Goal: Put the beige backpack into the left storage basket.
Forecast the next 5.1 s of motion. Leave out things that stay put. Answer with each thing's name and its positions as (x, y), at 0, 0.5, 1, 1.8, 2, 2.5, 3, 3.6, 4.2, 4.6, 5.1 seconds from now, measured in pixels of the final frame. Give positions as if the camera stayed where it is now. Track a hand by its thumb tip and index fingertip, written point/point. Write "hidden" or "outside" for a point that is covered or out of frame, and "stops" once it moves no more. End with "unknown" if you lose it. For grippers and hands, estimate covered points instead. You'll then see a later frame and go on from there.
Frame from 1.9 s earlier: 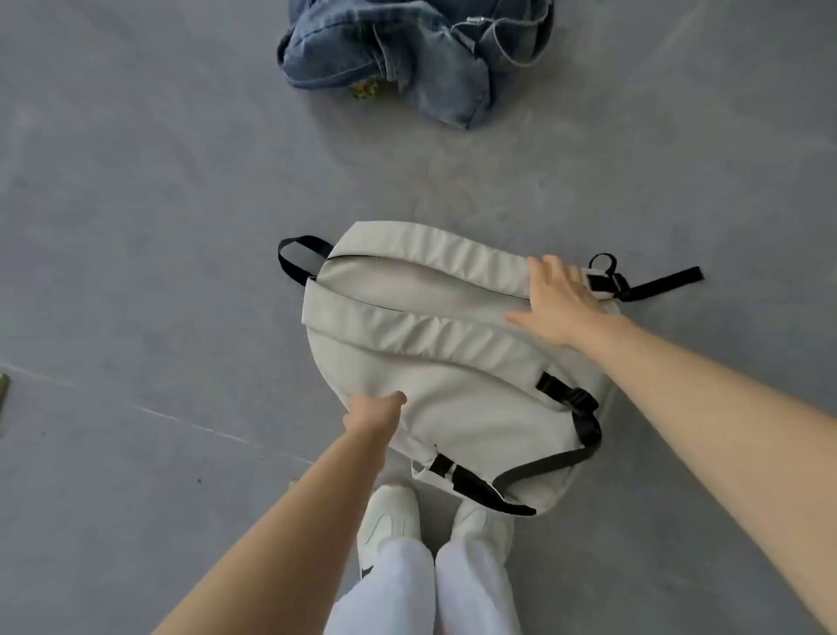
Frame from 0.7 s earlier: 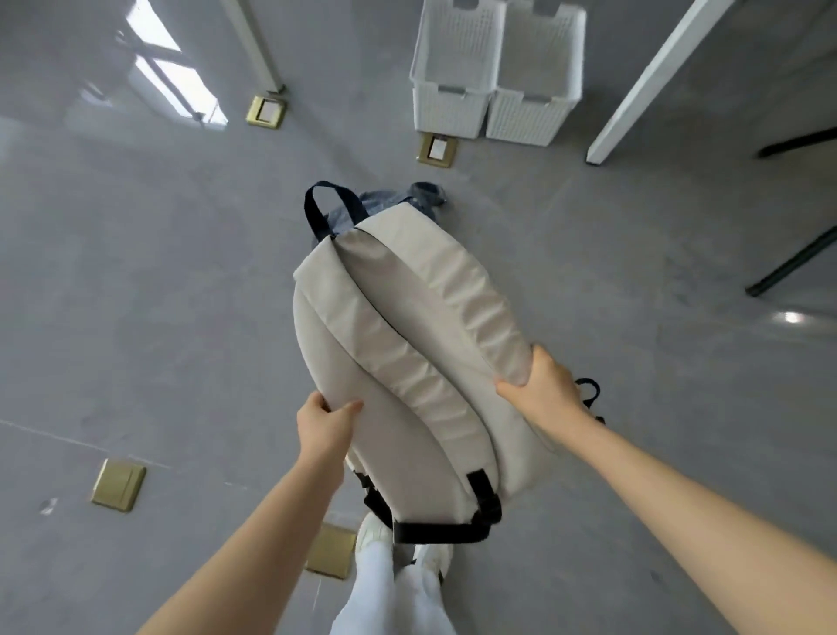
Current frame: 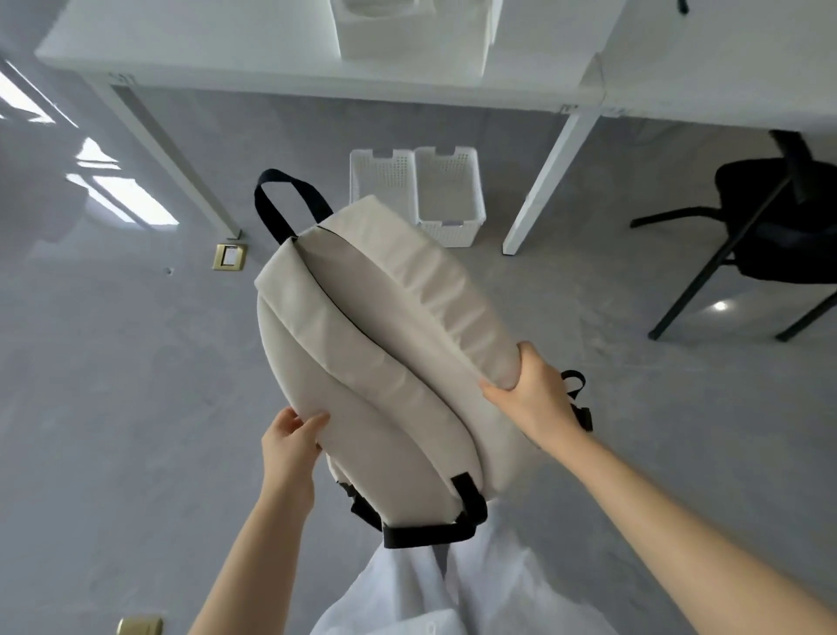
beige backpack: (392, 367) (426, 230) (367, 195) (329, 160) (344, 170) (373, 167) (377, 162) (387, 151) (381, 168) (373, 174) (370, 184)
left hand: (324, 420)/(325, 407) (390, 276)/(377, 283) (377, 218)/(370, 227) (333, 179)/(330, 181) (335, 182)/(332, 181) (363, 157)/(369, 153) (393, 217)/(349, 210) (401, 206)/(385, 209) (378, 179)/(364, 171) (361, 162)/(358, 161) (361, 177)/(354, 173)
right hand: (480, 382)/(508, 370) (492, 214)/(507, 195) (424, 168)/(421, 148) (367, 149)/(371, 135) (373, 160)/(379, 148) (352, 131)/(353, 136) (383, 134)/(381, 131) (395, 126)/(393, 120) (383, 162)/(381, 143) (375, 193)/(362, 170) (401, 196)/(393, 189)

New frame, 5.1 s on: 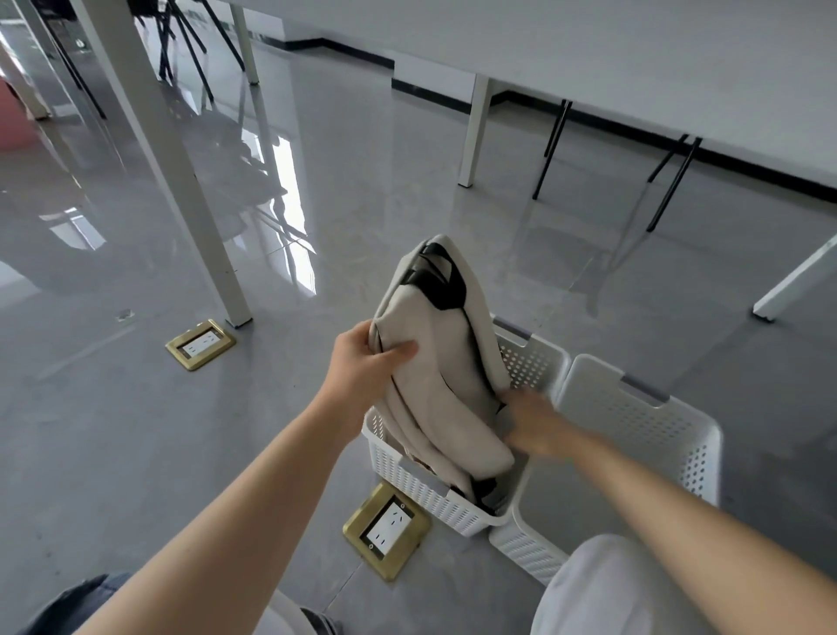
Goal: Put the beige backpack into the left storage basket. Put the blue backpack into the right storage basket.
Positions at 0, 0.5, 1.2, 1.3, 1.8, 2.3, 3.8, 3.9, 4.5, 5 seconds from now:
beige backpack: (438, 373) (442, 373) (529, 383) (533, 385) (547, 367) (504, 379) (444, 380) stops
blue denim backpack: (68, 605) (68, 605) (68, 605) (68, 605) (68, 605) (68, 605) (68, 605) (68, 605) outside outside
left hand: (417, 348)/(410, 329) (414, 344)/(411, 330) (489, 337)/(484, 359) (514, 334)/(496, 365) (488, 277)/(496, 283) (484, 380)/(477, 375) outside/(120, 628) outside outside outside
right hand: (502, 437)/(494, 407) (482, 367)/(470, 352) (560, 319)/(559, 314) (575, 324)/(569, 325) (627, 316)/(621, 329) (546, 286)/(546, 295) (225, 564)/(234, 539) (200, 602)/(217, 577) outside/(154, 596) (144, 605)/(135, 632)

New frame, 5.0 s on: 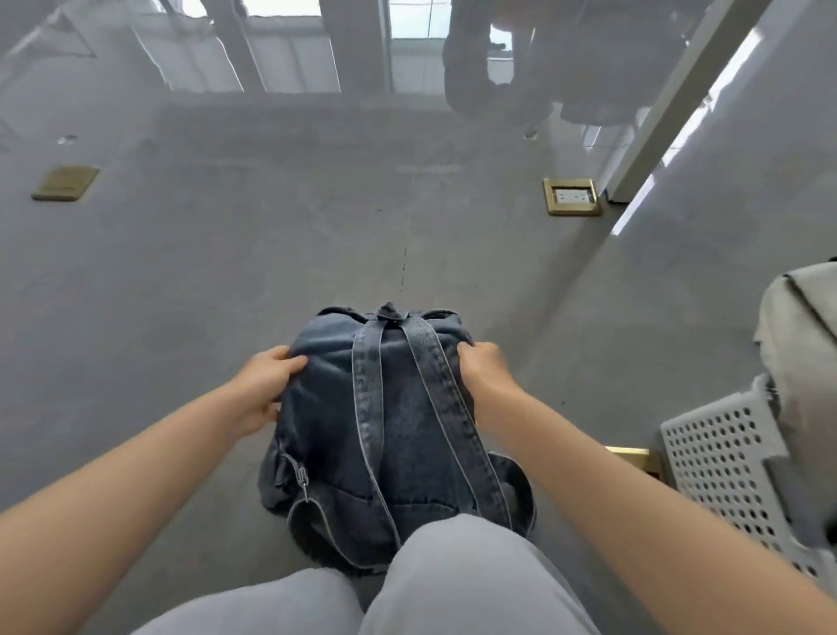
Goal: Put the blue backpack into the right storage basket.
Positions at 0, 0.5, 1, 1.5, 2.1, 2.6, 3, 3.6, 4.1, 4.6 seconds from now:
blue denim backpack: (386, 426) (662, 279) outside outside outside outside outside outside outside outside
left hand: (307, 358)/(319, 356) (496, 189)/(504, 207) outside outside outside outside outside outside outside outside
right hand: (463, 350)/(450, 361) (751, 245)/(702, 250) outside unknown

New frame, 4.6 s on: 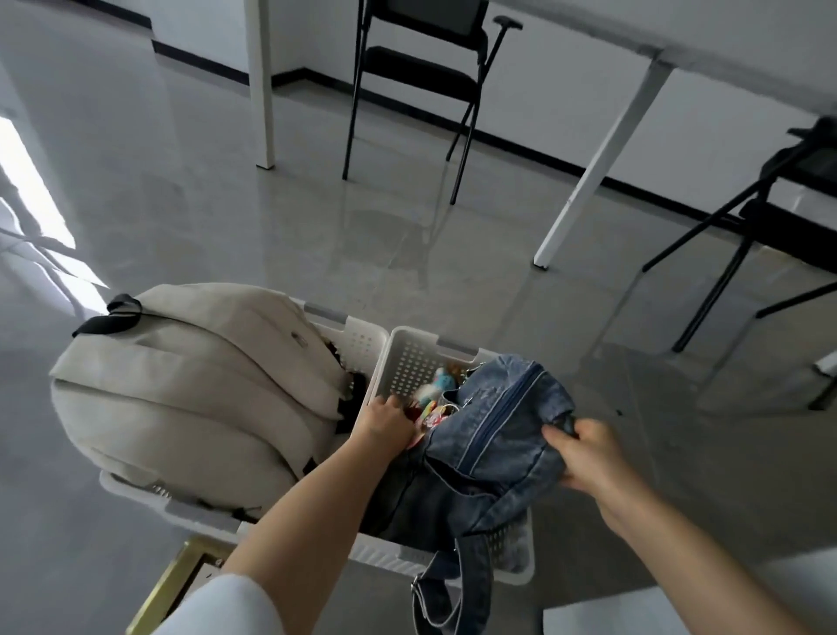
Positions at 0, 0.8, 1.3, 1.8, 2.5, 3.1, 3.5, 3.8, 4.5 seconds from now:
blue denim backpack: (473, 458) (466, 469) (467, 456) (503, 376) (468, 428) (418, 438) (405, 433) (394, 419) (398, 422)
left hand: (411, 426)/(403, 411) (465, 502)/(452, 503) (445, 446)/(435, 464) (511, 342)/(497, 372) (474, 372)/(465, 381) (417, 362)/(400, 351) (370, 349)/(384, 359) (339, 338)/(352, 348) (331, 348)/(342, 357)
right hand: (542, 427)/(539, 438) (523, 465)/(513, 483) (506, 369)/(512, 366) (539, 213)/(537, 192) (479, 298)/(481, 290) (450, 321)/(459, 309) (412, 362)/(419, 381) (432, 522)/(469, 503) (432, 434)/(444, 388)

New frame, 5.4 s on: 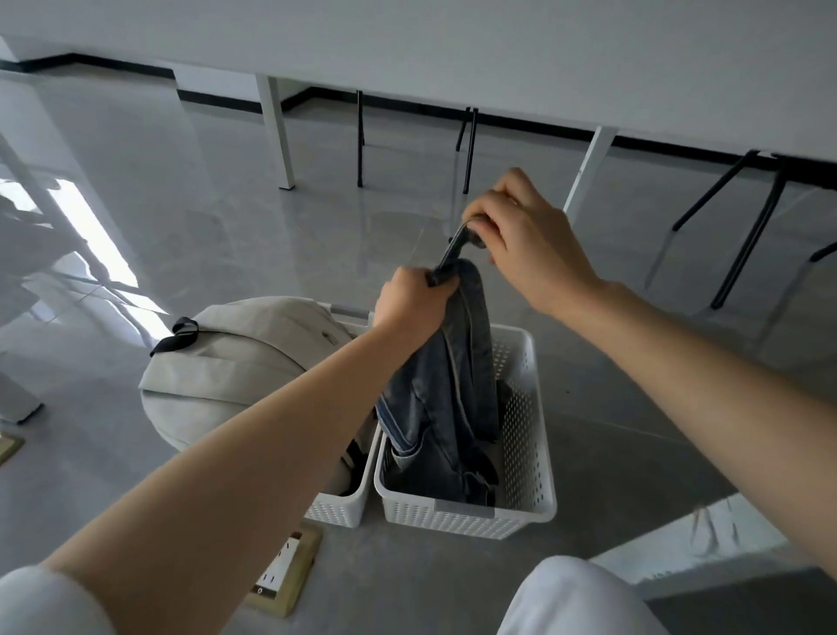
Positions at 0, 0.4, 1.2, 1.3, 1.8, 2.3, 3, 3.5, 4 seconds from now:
blue denim backpack: (438, 393) (417, 396) (394, 392) (397, 393) (393, 397) (387, 403) (443, 414) (455, 401) (391, 419)
left hand: (453, 275)/(444, 301) (402, 286)/(399, 305) (333, 290)/(326, 315) (336, 292)/(331, 312) (348, 305)/(354, 319) (317, 314)/(316, 331) (459, 340)/(450, 316) (412, 407)/(425, 427) (346, 432)/(335, 440)
right hand: (475, 215)/(475, 212) (412, 389)/(419, 373) (507, 426)/(496, 404) (508, 479)/(490, 446) (435, 371)/(437, 365) (570, 306)/(569, 292) (474, 309)/(473, 309) (489, 278)/(476, 274) (371, 341)/(371, 327)

